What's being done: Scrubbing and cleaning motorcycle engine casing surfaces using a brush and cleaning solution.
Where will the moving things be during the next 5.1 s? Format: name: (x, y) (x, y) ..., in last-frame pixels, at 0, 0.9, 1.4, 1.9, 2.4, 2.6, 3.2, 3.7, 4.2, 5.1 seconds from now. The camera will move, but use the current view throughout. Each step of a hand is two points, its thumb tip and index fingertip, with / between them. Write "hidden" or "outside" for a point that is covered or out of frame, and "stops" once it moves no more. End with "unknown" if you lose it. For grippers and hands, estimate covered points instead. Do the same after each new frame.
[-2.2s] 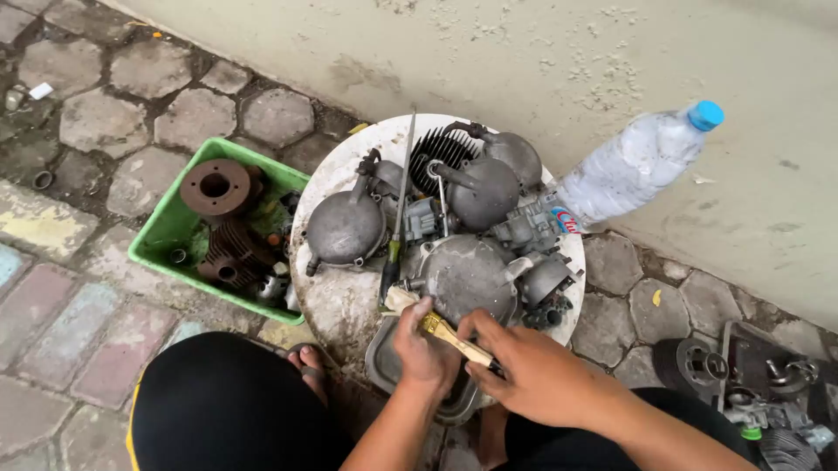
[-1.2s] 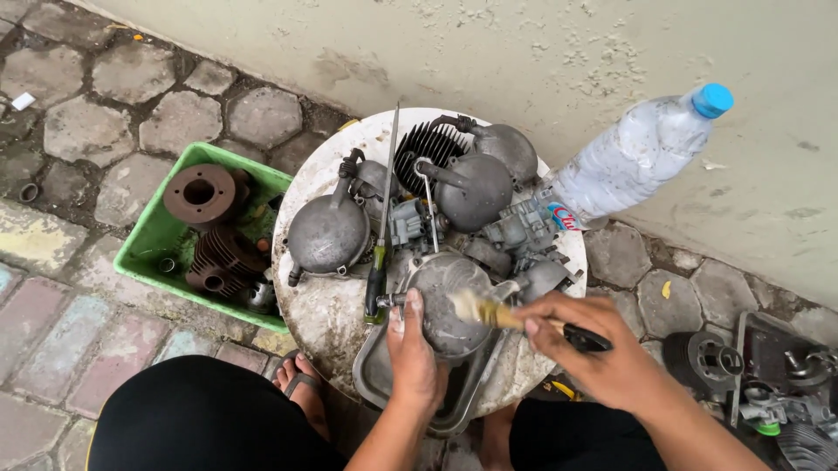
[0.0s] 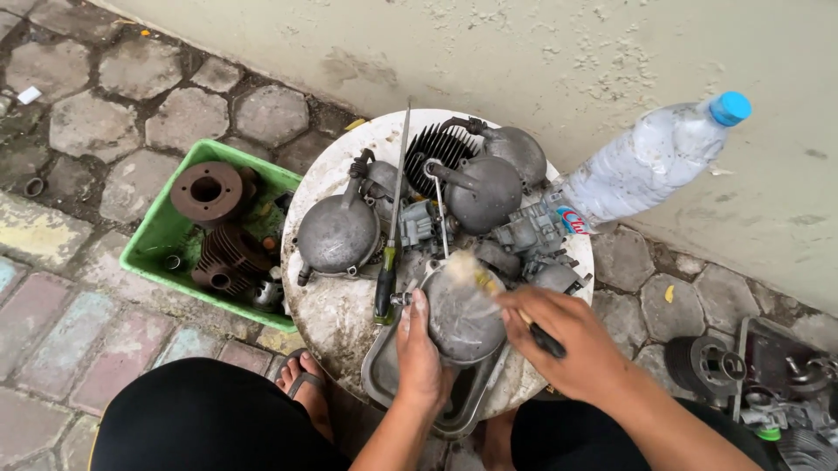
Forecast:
round gray metal engine cover: (463, 314) (466, 320) (469, 321) (454, 303) (461, 313) (458, 308) (463, 310) (460, 312) (452, 307) (448, 305)
paintbrush with black-tipped handle: (508, 304) (501, 308) (514, 300) (513, 342) (502, 320) (522, 330) (498, 349) (532, 309) (510, 349) (520, 347)
left hand: (417, 294)/(436, 288) (413, 298)/(451, 294) (409, 298)/(448, 295) (385, 295)/(428, 279) (393, 298)/(437, 282) (393, 299)/(429, 283) (400, 300)/(444, 290) (397, 302)/(432, 286) (387, 302)/(427, 285) (385, 307)/(420, 283)
right hand: (503, 325)/(490, 303) (502, 322)/(484, 311) (513, 317)/(498, 305) (511, 346)/(497, 349) (501, 343)/(486, 324) (519, 332)/(517, 336) (498, 359)/(477, 352) (527, 320)/(514, 311) (507, 365)/(495, 360) (505, 348)/(509, 353)

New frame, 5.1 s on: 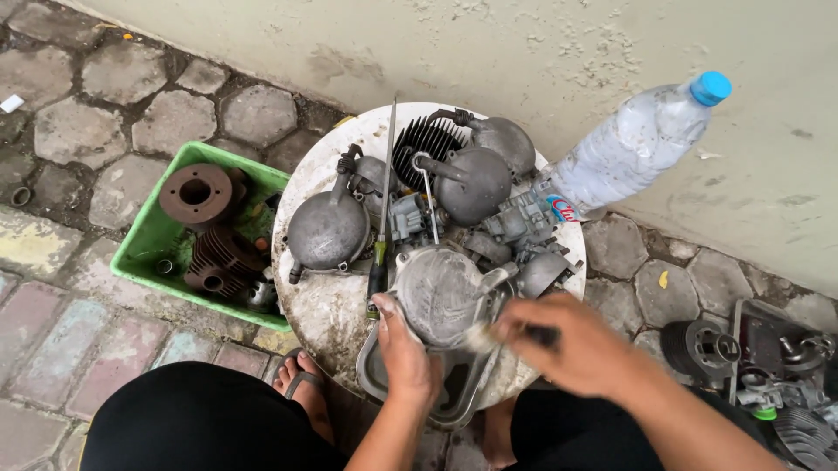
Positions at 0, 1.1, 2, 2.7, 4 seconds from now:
round gray metal engine cover: (440, 297) (461, 325) (457, 314) (452, 307) (468, 310)
paintbrush with black-tipped handle: (511, 335) (501, 306) (497, 337) (514, 326) (537, 290)
left hand: (375, 301)/(412, 277) (386, 309)/(428, 294) (402, 294)/(433, 285) (399, 294)/(434, 283) (422, 299)/(453, 296)
right hand: (496, 336)/(500, 341) (497, 323)/(483, 305) (494, 354)/(478, 343) (511, 338)/(490, 329) (540, 297)/(518, 291)

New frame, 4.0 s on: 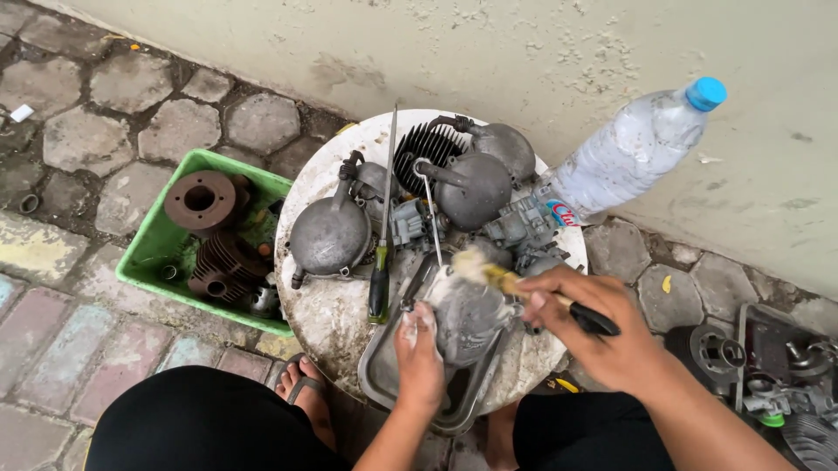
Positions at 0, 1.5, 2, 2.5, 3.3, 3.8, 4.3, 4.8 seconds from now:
round gray metal engine cover: (467, 314) (442, 304) (440, 299) (470, 322) (512, 338) (492, 297) (471, 260) (487, 258)
paintbrush with black-tipped handle: (534, 293) (565, 288) (570, 274) (564, 295) (616, 258) (665, 300) (524, 298) (554, 243)
left hand: (422, 303)/(454, 301) (384, 297)/(414, 283) (392, 309)/(394, 302) (411, 429)/(432, 360) (420, 310)/(487, 265) (436, 269)/(483, 240) (416, 245)/(459, 225) (431, 236)/(473, 217)
right hand: (537, 300)/(516, 295) (568, 285)/(554, 283) (554, 262)/(541, 277) (521, 249)/(522, 251) (571, 252)/(557, 239) (702, 279)/(648, 288) (525, 304)/(514, 301) (543, 248)/(522, 235)

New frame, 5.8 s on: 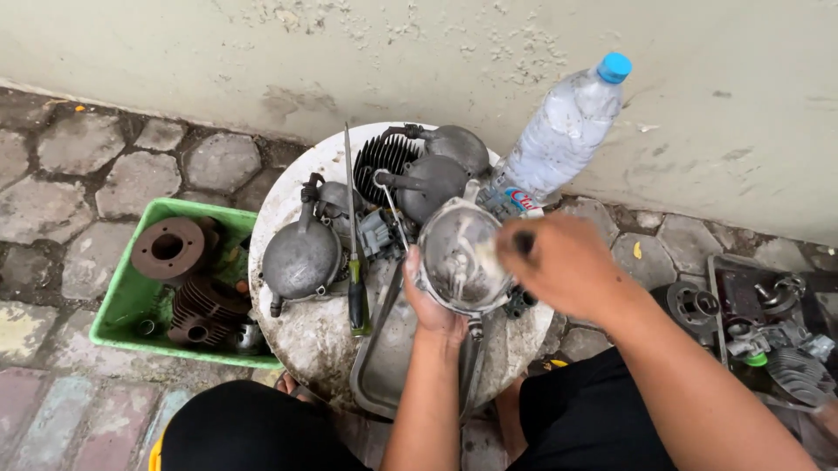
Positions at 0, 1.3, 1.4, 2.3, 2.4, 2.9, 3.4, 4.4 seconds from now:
paintbrush with black-tipped handle: (504, 249) (499, 264) (496, 278) (508, 252) (529, 228) (511, 252) (548, 223) (525, 242)
left hand: (405, 231)/(456, 222) (410, 250)/(450, 229) (406, 252)/(445, 230) (421, 238)/(462, 218) (414, 246)/(452, 221) (413, 247)/(458, 224) (420, 251)/(465, 226) (410, 255)/(455, 225)
right hand: (502, 243)/(497, 250) (503, 261)/(480, 264) (505, 261)/(486, 264) (510, 246)/(482, 243) (515, 229)/(508, 219) (502, 252)/(490, 248) (548, 212)/(537, 223) (529, 240)/(513, 235)

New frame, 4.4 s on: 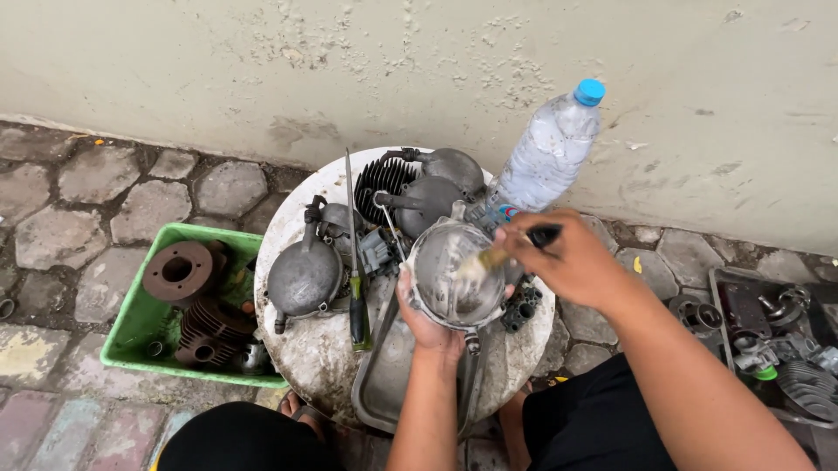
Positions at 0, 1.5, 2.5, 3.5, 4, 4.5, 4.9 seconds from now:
paintbrush with black-tipped handle: (508, 250) (487, 269) (486, 276) (484, 270) (486, 254) (494, 246) (483, 286)
right hand: (512, 248)/(497, 244) (486, 267)/(478, 276) (482, 282)/(469, 290) (482, 282)/(469, 282) (484, 257)/(459, 254) (486, 253)/(473, 243) (473, 291)/(465, 301)

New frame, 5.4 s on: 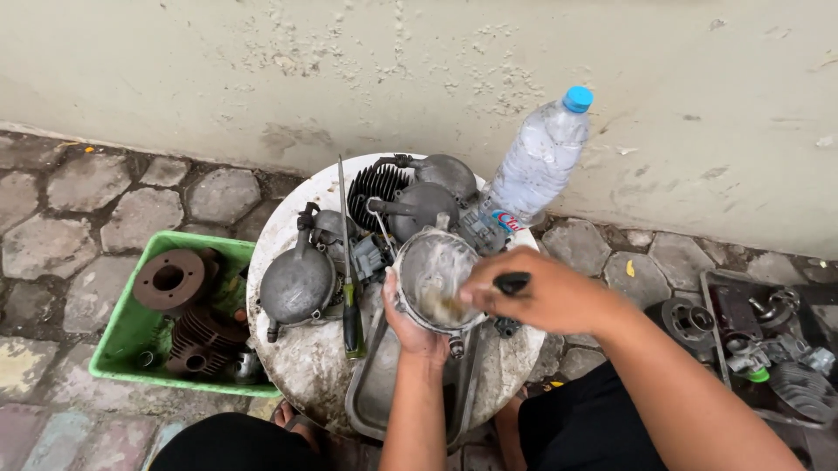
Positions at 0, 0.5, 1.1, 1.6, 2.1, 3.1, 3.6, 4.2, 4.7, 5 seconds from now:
round gray metal engine cover: (443, 281) (442, 280) (436, 281) (434, 282) (438, 280) (446, 275) (453, 271) (424, 263) (434, 267) (457, 268)
paintbrush with black-tipped handle: (474, 297) (481, 290) (484, 299) (470, 301) (471, 272) (515, 242) (531, 258) (525, 279) (543, 246) (510, 259)
left hand: (388, 272)/(422, 247) (389, 267)/(426, 246) (386, 275)/(425, 242) (374, 280)/(414, 233) (405, 262)/(442, 246) (443, 251)/(437, 237) (426, 237)/(453, 238) (379, 255)/(405, 232) (400, 253)/(423, 234) (423, 247)/(461, 236)
right hand: (470, 296)/(453, 306) (473, 297)/(460, 302) (474, 299)/(460, 303) (468, 300)/(444, 302) (475, 273)/(458, 278) (501, 242)/(491, 245) (530, 250)/(515, 254) (524, 264)/(517, 282) (545, 229)/(531, 239) (510, 249)/(497, 253)

